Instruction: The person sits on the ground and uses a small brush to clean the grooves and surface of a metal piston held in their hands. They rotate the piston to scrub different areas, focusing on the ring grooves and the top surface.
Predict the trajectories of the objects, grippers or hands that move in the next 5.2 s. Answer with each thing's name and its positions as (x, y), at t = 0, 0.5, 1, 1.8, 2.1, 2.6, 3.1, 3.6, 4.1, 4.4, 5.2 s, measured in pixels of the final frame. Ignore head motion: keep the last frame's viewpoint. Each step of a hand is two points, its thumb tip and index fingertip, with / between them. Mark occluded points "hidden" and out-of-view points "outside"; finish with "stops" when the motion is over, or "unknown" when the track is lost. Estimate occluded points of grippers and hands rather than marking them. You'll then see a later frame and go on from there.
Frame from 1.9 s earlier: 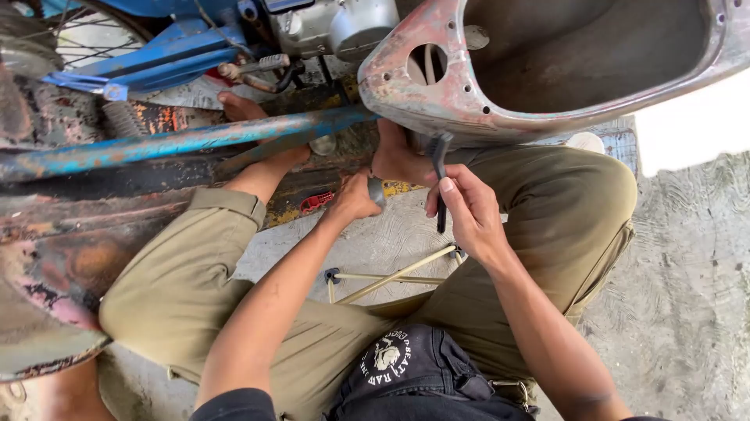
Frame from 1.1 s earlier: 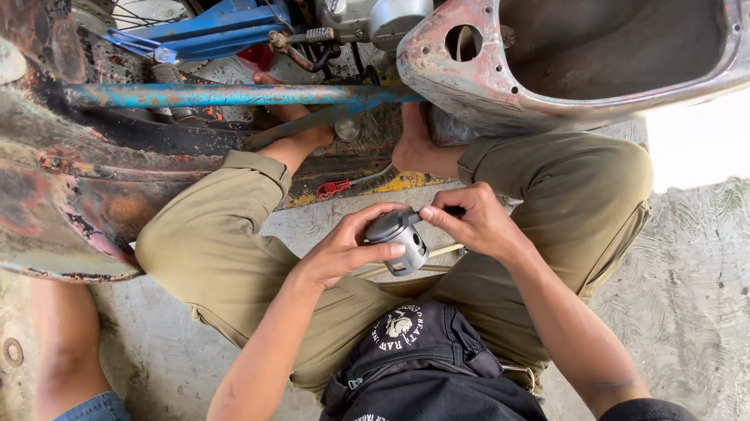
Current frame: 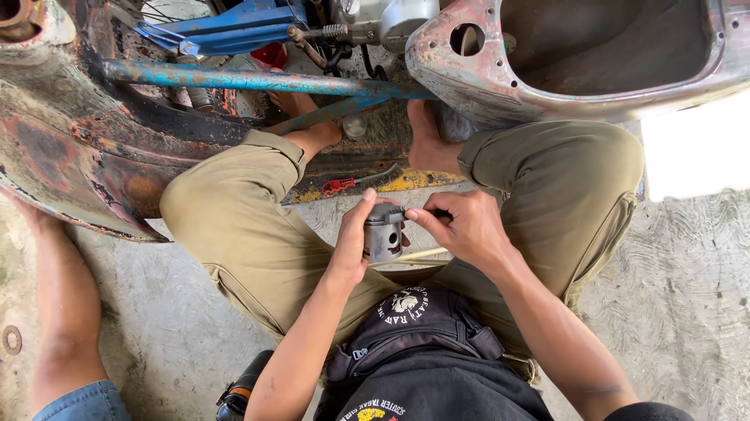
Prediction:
small black wire brush: (435, 214) (432, 217) (436, 221) (432, 233) (430, 240) (439, 237) (440, 235) (443, 229) (448, 220) (438, 225) (436, 227)
left hand: (371, 192)/(400, 205) (372, 194)/(395, 209) (374, 201)/(398, 214) (369, 201)/(396, 211) (369, 202)/(394, 211) (373, 199)/(398, 210) (376, 201)/(400, 212) (379, 201)/(402, 211) (374, 199)/(402, 209) (378, 202)/(394, 213) (385, 207)/(397, 211)
right hand: (410, 207)/(428, 221) (410, 214)/(425, 225) (411, 215)/(429, 233) (407, 231)/(431, 244) (409, 241)/(434, 250) (414, 235)/(435, 246) (412, 233)/(439, 247) (413, 228)/(438, 241) (422, 218)/(441, 231) (411, 222)/(429, 232) (409, 221)/(427, 236)

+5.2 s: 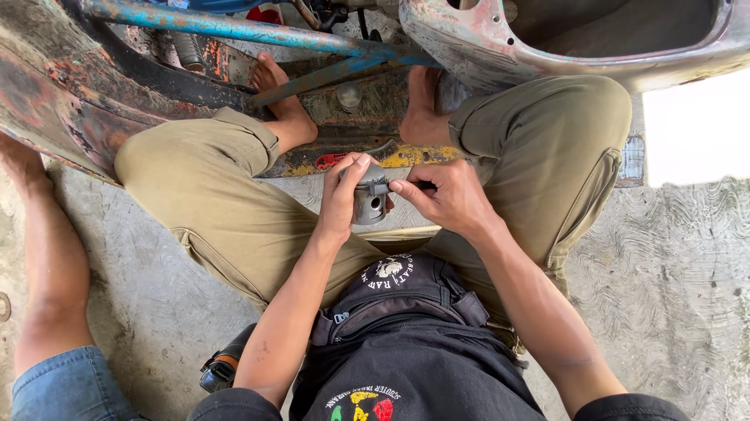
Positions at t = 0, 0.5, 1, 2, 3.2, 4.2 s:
metal piston: (369, 195) (368, 191) (362, 191) (365, 195) (369, 195) (374, 174)
small black wire brush: (421, 186) (421, 185) (421, 178) (421, 182) (418, 185) (434, 164)
left hand: (368, 161)/(382, 170) (367, 157)/(384, 167) (351, 157)/(373, 164) (360, 158)/(376, 168) (375, 159)/(387, 173) (384, 136)/(395, 152)
right hand: (393, 178)/(412, 195) (391, 179)/(412, 196) (392, 174)/(411, 190) (394, 177)/(410, 192) (387, 184)/(405, 197) (401, 160)/(423, 175)

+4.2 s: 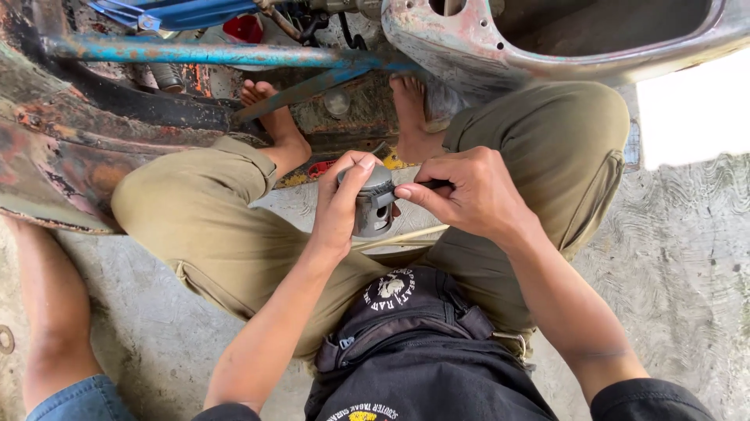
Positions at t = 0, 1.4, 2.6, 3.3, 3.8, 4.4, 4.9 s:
metal piston: (370, 201) (358, 144) (354, 99) (343, 128) (346, 130) (349, 132) (340, 127)
small black wire brush: (431, 186) (424, 139) (419, 99) (405, 134) (410, 128) (427, 108) (424, 115)
left hand: (377, 163)/(390, 175) (359, 102)/(374, 113) (357, 49)/(369, 76) (339, 85)/(356, 99) (342, 86)/(358, 100) (346, 88)/(363, 106) (334, 82)/(352, 99)
right hand: (397, 185)/(420, 197) (394, 144)/(416, 154) (384, 109)/(427, 115) (370, 146)/(401, 149) (374, 140)/(403, 139) (391, 116)/(419, 126) (387, 121)/(415, 136)

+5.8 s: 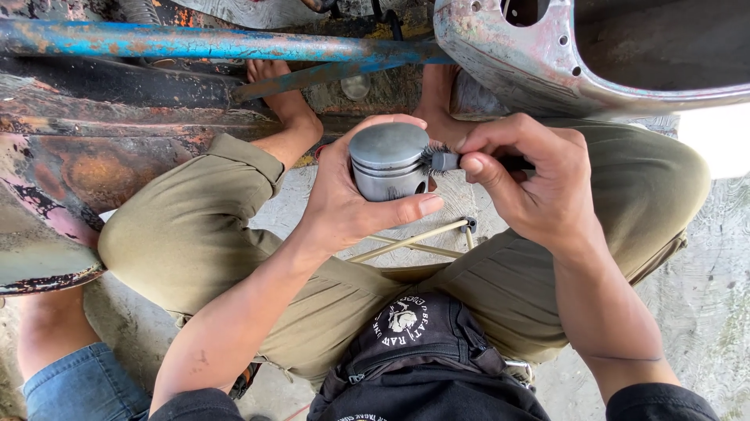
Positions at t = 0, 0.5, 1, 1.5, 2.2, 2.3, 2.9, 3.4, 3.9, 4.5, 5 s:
left hand: (436, 204)/(422, 129) (432, 198)/(418, 132) (439, 194)/(409, 133) (437, 190)/(402, 132) (438, 182)/(397, 125) (437, 180)/(397, 124) (436, 178)/(393, 125) (419, 182)/(400, 119) (439, 193)/(410, 128) (436, 181)/(403, 126) (433, 180)/(395, 118)
right hand: (466, 157)/(469, 150) (453, 159)/(465, 146) (450, 152)/(459, 146) (442, 161)/(458, 155) (441, 150)/(455, 147) (438, 151)/(453, 146) (434, 153)/(450, 147) (440, 145)/(458, 135) (445, 150)/(452, 132) (444, 151)/(448, 133) (449, 143)/(454, 125)

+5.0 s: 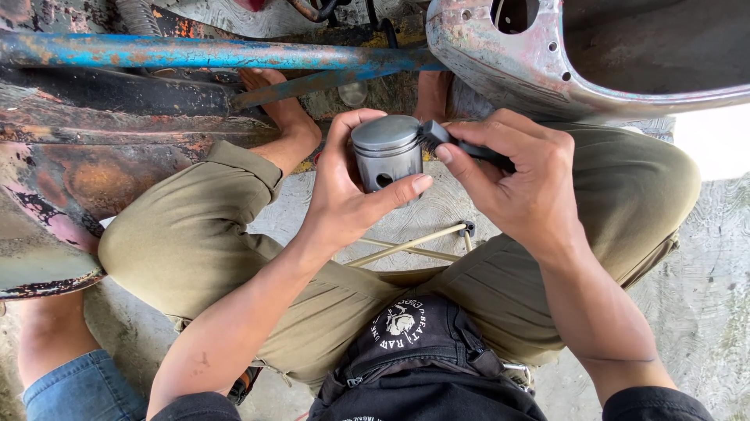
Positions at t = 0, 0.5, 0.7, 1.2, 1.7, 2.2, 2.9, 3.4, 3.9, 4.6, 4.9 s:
small black wire brush: (492, 157) (487, 166) (487, 163) (488, 165) (486, 168) (486, 160) (486, 164) (487, 162) (480, 167) (484, 160) (484, 156)
right hand: (440, 145)/(445, 128) (429, 161)/(438, 143) (434, 152)/(438, 135) (431, 156)/(436, 139) (429, 157)/(434, 145) (434, 151)/(440, 139) (430, 155)/(437, 145) (431, 153)/(439, 143) (423, 160)/(431, 145) (426, 155)/(432, 140) (425, 157)/(427, 136)

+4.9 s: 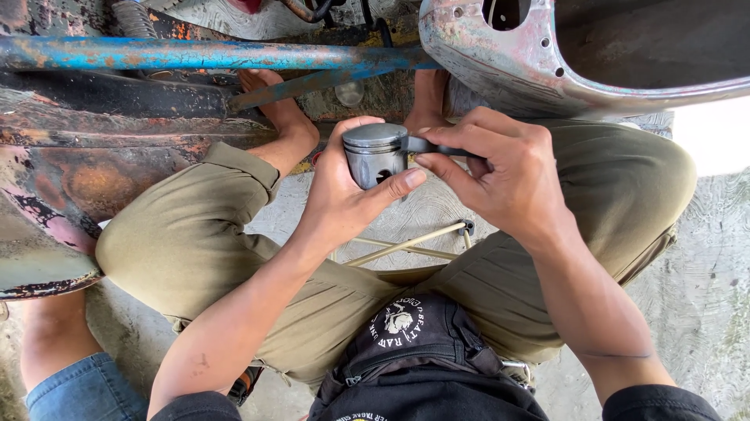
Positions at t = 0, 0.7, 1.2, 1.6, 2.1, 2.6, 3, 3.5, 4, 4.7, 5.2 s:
small black wire brush: (478, 153) (490, 161) (478, 168) (484, 166) (475, 168) (487, 163) (485, 165) (483, 161) (479, 167) (481, 163) (494, 159)
left hand: (417, 175)/(385, 128) (422, 187)/(387, 130) (427, 195)/(395, 142) (424, 191)/(389, 137) (424, 193)/(391, 143) (422, 190)/(387, 134) (425, 189)/(389, 136) (420, 181)/(381, 129) (421, 188)/(388, 138) (420, 190)/(387, 133) (419, 187)/(382, 131)
right hand: (419, 156)/(422, 134) (426, 167)/(430, 138) (411, 174)/(415, 147) (419, 172)/(423, 148) (410, 175)/(411, 151) (421, 169)/(425, 143) (418, 166)/(422, 142) (418, 164)/(423, 137) (412, 170)/(415, 146) (418, 182)/(418, 152) (428, 174)/(440, 155)

